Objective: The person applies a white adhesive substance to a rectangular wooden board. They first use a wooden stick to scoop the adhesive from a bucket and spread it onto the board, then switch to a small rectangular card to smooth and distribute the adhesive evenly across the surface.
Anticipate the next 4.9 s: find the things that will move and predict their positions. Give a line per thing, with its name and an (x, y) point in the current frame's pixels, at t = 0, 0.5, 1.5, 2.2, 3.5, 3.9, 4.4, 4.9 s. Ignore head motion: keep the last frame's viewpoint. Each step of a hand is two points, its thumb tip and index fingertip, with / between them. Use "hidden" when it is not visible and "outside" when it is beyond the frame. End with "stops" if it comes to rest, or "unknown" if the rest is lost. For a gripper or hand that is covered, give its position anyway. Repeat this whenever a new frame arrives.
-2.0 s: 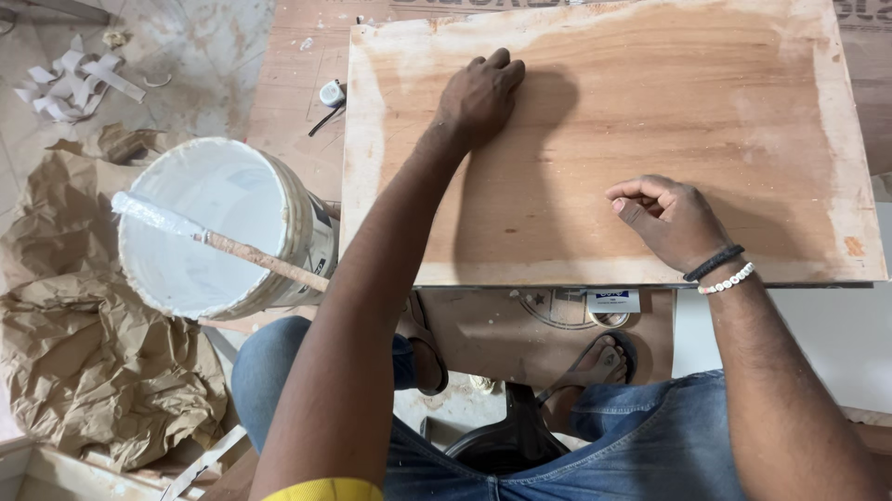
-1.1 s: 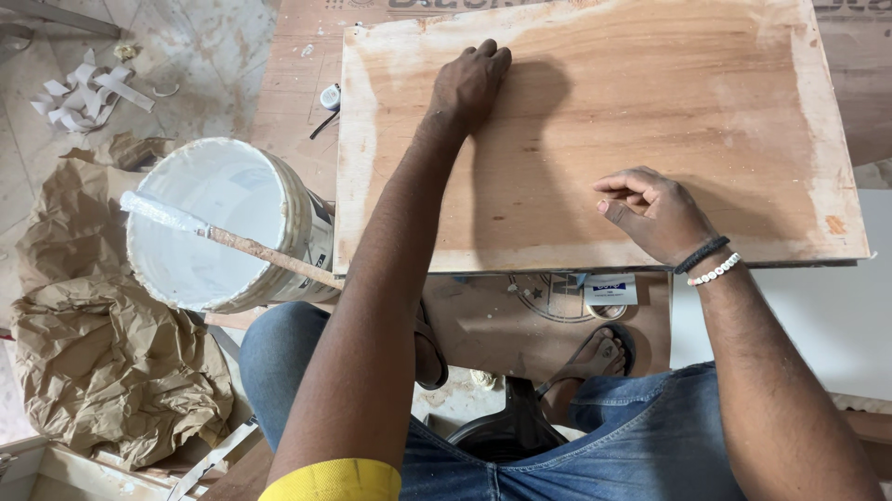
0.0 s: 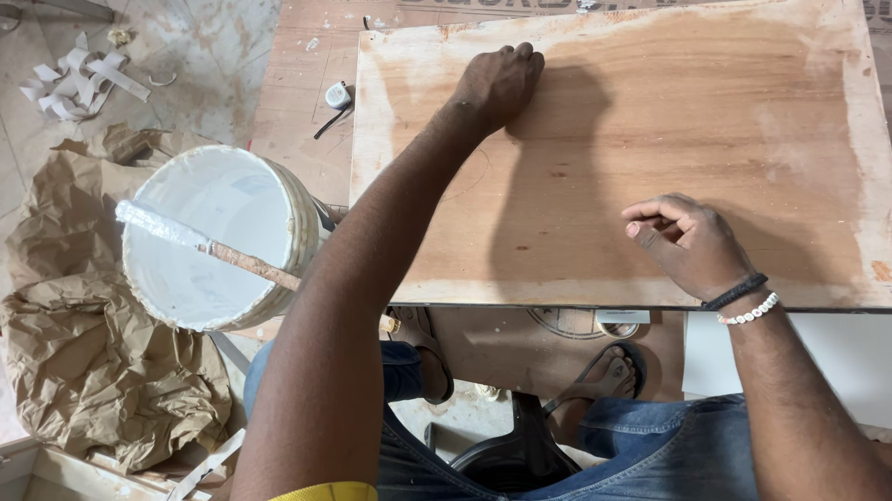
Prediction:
left hand: (524, 77)/(520, 67) (543, 250)/(538, 254) (549, 269)/(528, 255) (551, 274)/(529, 260) (551, 272)/(530, 256) stops
right hand: (629, 229)/(628, 217) (593, 191)/(596, 183) (551, 74)/(547, 80) (549, 80)/(547, 86) (550, 84)/(546, 90) (549, 90)/(548, 96) (563, 89)/(559, 96) (552, 85)/(549, 85)

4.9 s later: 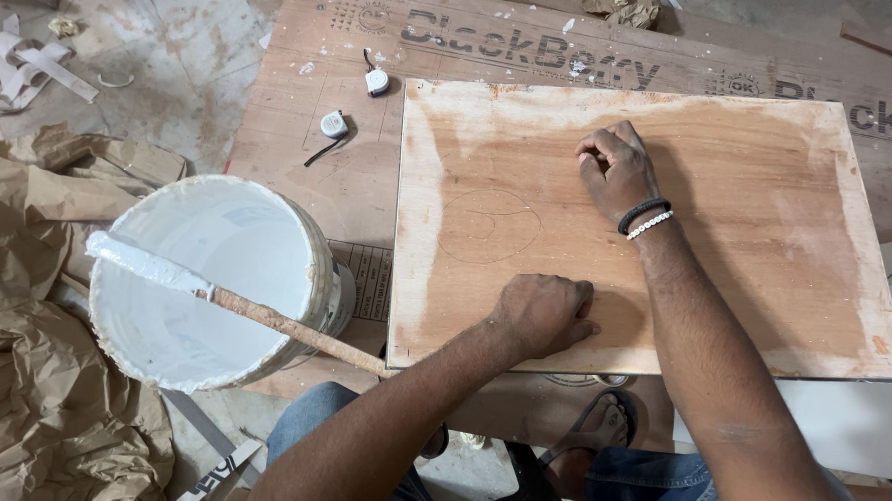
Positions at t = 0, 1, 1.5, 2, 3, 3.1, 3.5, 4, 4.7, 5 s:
left hand: (594, 333)/(571, 314) (579, 377)/(584, 305) (567, 388)/(587, 313) (566, 385)/(587, 312) (540, 362)/(564, 307) (539, 364)/(562, 306) (538, 370)/(560, 311) stops
right hand: (586, 157)/(584, 157) (547, 238)/(564, 173) (584, 170)/(585, 156) (582, 154)/(584, 148) (557, 154)/(555, 144) (556, 155)/(553, 145) (556, 159)/(551, 150) stops

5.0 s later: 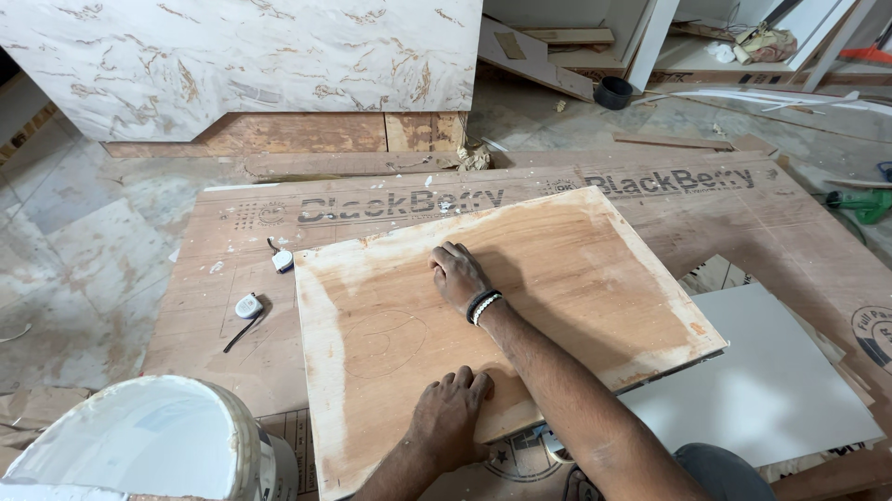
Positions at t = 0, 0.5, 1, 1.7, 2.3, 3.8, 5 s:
left hand: (487, 461)/(483, 391) (485, 461)/(483, 393) (492, 458)/(489, 392) (504, 458)/(498, 394) (504, 460)/(497, 394) (508, 464)/(500, 390) (385, 353)/(375, 330)
right hand: (439, 270)/(436, 266) (440, 269)/(436, 266) (443, 268)/(440, 265) (461, 263)/(458, 263) (453, 269)/(458, 268) (472, 238)/(471, 248) (487, 317)/(480, 277)

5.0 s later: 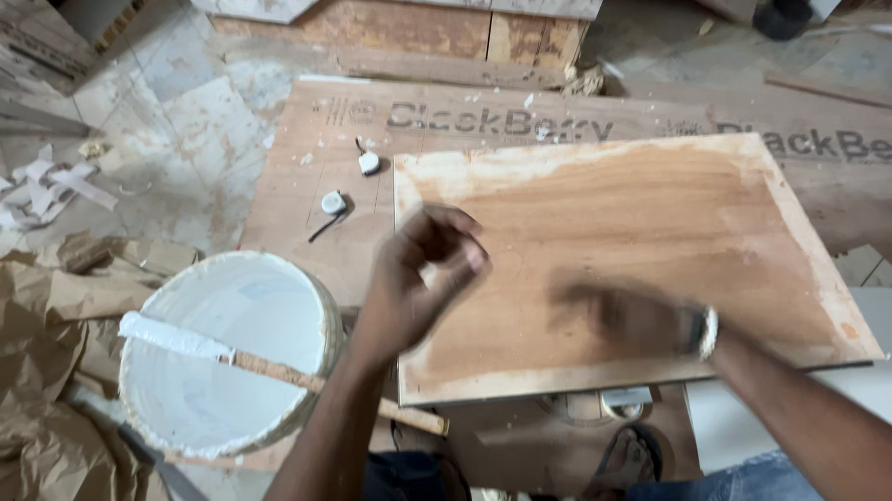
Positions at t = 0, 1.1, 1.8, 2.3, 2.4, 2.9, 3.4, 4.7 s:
wooden stick with adhesive-coated tip: (279, 372) (279, 372) (279, 372) (279, 372) (279, 372) (279, 363) (279, 348) (272, 368)
left hand: (481, 266)/(469, 241) (600, 391)/(592, 311) (561, 373)/(552, 329) (505, 276)/(500, 270) (492, 268)/(487, 273) (224, 359)/(249, 350) (347, 379)/(379, 379) (268, 375)/(269, 378)
right hand: (573, 252)/(574, 208) (654, 361)/(610, 332) (626, 338)/(619, 318) (536, 393)/(521, 377) (472, 444)/(446, 415) (379, 469)/(362, 400) (380, 422)/(358, 372) (382, 499)/(370, 482)

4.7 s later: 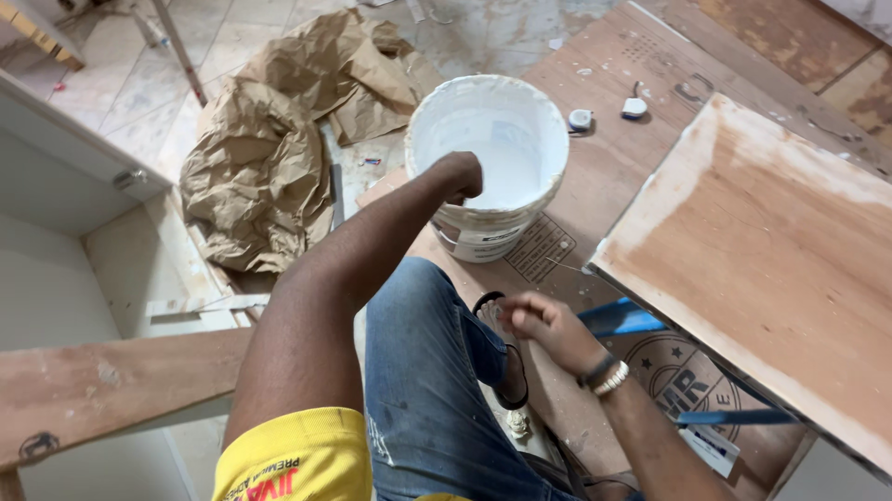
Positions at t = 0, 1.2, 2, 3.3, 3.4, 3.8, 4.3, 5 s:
wooden stick with adhesive-coated tip: (464, 199) (510, 217) (503, 214) (734, 383) (731, 378) (734, 379) (728, 378) (721, 366)
left hand: (469, 196)/(467, 199) (541, 344)/(539, 354) (546, 344)/(516, 318) (668, 480)/(677, 500) (660, 468)/(674, 499) (667, 455)/(678, 494) (660, 458)/outside (655, 442)/(661, 482)
right hand: (514, 316)/(503, 306) (516, 288)/(506, 278) (543, 259)/(492, 273) (721, 412)/(698, 405) (718, 410)/(690, 404) (733, 410)/(686, 393) (706, 400)/(690, 400) (698, 391)/(686, 395)

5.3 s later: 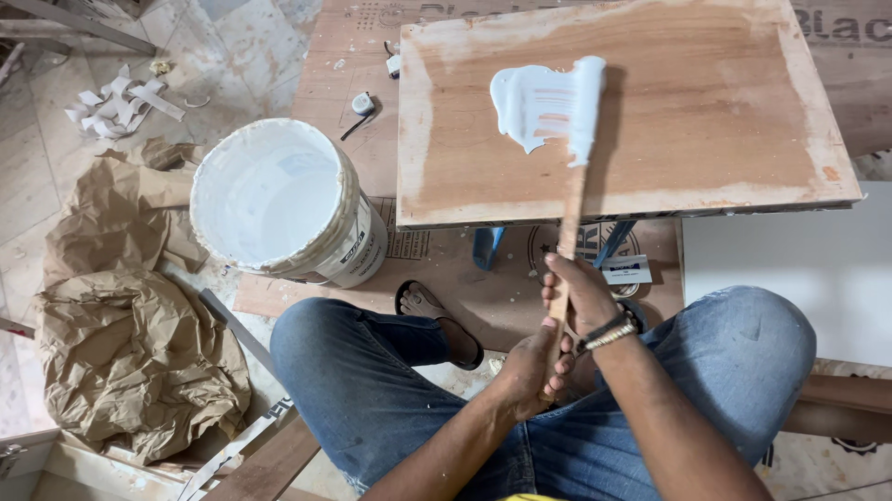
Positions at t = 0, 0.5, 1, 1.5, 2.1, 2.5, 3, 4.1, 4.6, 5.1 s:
wooden stick with adhesive-coated tip: (570, 230) (415, 190) (279, 229) (293, 245) (338, 250) (327, 244) (309, 248) (296, 238) (301, 225) (301, 217)
left hand: (545, 320)/(563, 347) (449, 324)/(483, 337) (282, 218)/(289, 206) (321, 260)/(332, 259) (439, 322)/(436, 313) (438, 321)/(409, 310) (434, 321)/(411, 300) (397, 320)/(351, 302) (397, 317)/(350, 306) (407, 309)/(393, 295)
right hand: (550, 259)/(551, 264) (429, 280)/(417, 261) (318, 219)/(307, 256) (384, 244)/(377, 265) (379, 279)/(379, 287) (368, 254)/(355, 296) (353, 267)/(341, 285) (335, 288)/(335, 259) (331, 272)/(328, 266) (322, 268)/(324, 255)

